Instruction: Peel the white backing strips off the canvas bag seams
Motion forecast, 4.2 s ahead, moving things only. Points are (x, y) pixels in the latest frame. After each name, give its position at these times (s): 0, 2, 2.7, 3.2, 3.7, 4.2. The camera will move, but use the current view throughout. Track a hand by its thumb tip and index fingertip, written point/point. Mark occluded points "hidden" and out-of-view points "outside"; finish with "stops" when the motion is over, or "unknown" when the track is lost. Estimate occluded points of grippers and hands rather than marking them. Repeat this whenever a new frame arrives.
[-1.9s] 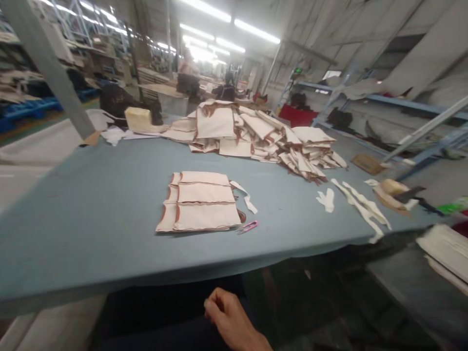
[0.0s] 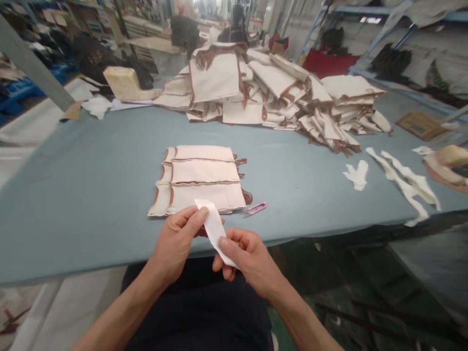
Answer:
white backing strip: (215, 230) (150, 314) (161, 343) (178, 328) (227, 315) (252, 301)
left hand: (214, 210)/(215, 224) (142, 286)/(156, 291) (179, 317)/(176, 330) (179, 343)/outside outside (216, 348)/outside

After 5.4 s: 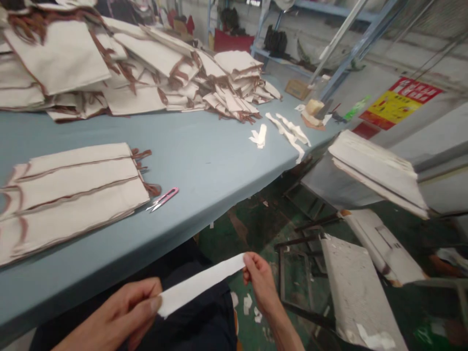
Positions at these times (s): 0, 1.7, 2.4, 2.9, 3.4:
white backing strip: (202, 283) (202, 287) (144, 306) (144, 323) (121, 340)
right hand: (244, 252)/(242, 262) (217, 278)/(222, 284) (191, 321)/(200, 325) (196, 319)/(205, 321) (180, 336)/(193, 340)

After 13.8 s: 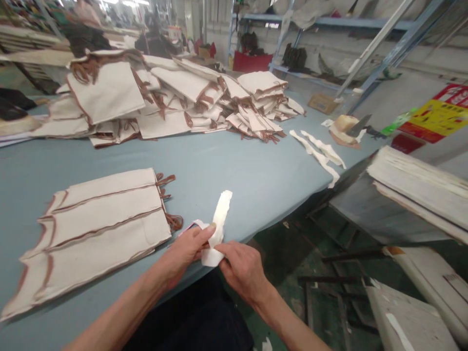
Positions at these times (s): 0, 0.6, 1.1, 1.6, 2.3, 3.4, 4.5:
white backing strip: (209, 253) (203, 254) (205, 245) (157, 265) outside outside outside
crinkled cream backing strip: (220, 216) (215, 223) (216, 211) (219, 189) (214, 209) stops
left hand: (221, 227)/(218, 240) (212, 229)/(210, 233) (208, 223)/(215, 229) (166, 251)/(188, 248) outside outside outside
right hand: (222, 253)/(214, 253) (229, 257)/(227, 246) (215, 213)/(212, 220) (217, 194)/(226, 193) (91, 348)/(121, 321) (165, 247)/(192, 249) (225, 265)/(232, 264)

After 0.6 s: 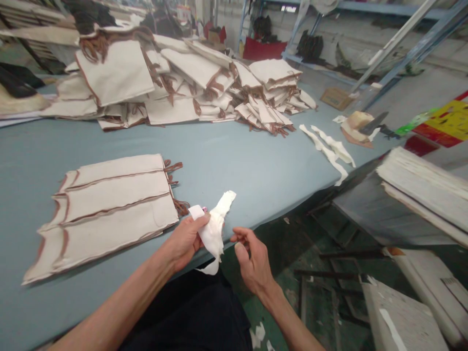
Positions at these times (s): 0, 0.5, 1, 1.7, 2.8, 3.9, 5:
white backing strip: (208, 239) (211, 230) (167, 244) (116, 350) (143, 327) outside outside
crinkled cream backing strip: (221, 211) (221, 199) (224, 178) (221, 196) stops
left hand: (218, 215)/(215, 219) (215, 209)/(221, 216) (177, 230)/(195, 231) outside outside outside outside
right hand: (233, 243)/(231, 233) (221, 200)/(218, 207) (222, 183)/(231, 183) (110, 312)/(134, 291) (177, 226)/(200, 231) (231, 249)/(237, 249) outside

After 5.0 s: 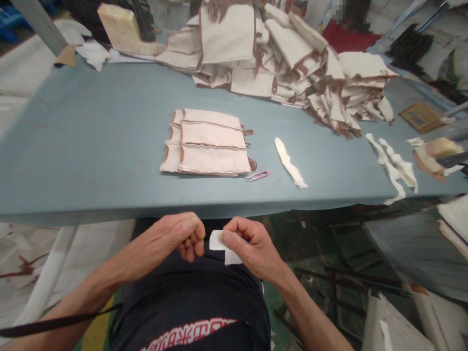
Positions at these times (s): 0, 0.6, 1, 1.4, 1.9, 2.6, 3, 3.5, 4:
white backing strip: (222, 245) (199, 223) (198, 222) (196, 222) (208, 252) (214, 240) (208, 250) (244, 249) (224, 244)
left hand: (205, 224)/(200, 250) (161, 202)/(148, 227) unknown
right hand: (219, 234)/(225, 246) (233, 236)/(240, 246) (239, 238)/(245, 252) (227, 224)/(196, 245) (251, 216)/(237, 222) (227, 224)/(212, 226) (242, 217)/(220, 224) (258, 209)/(238, 218) (217, 252)/(219, 281)

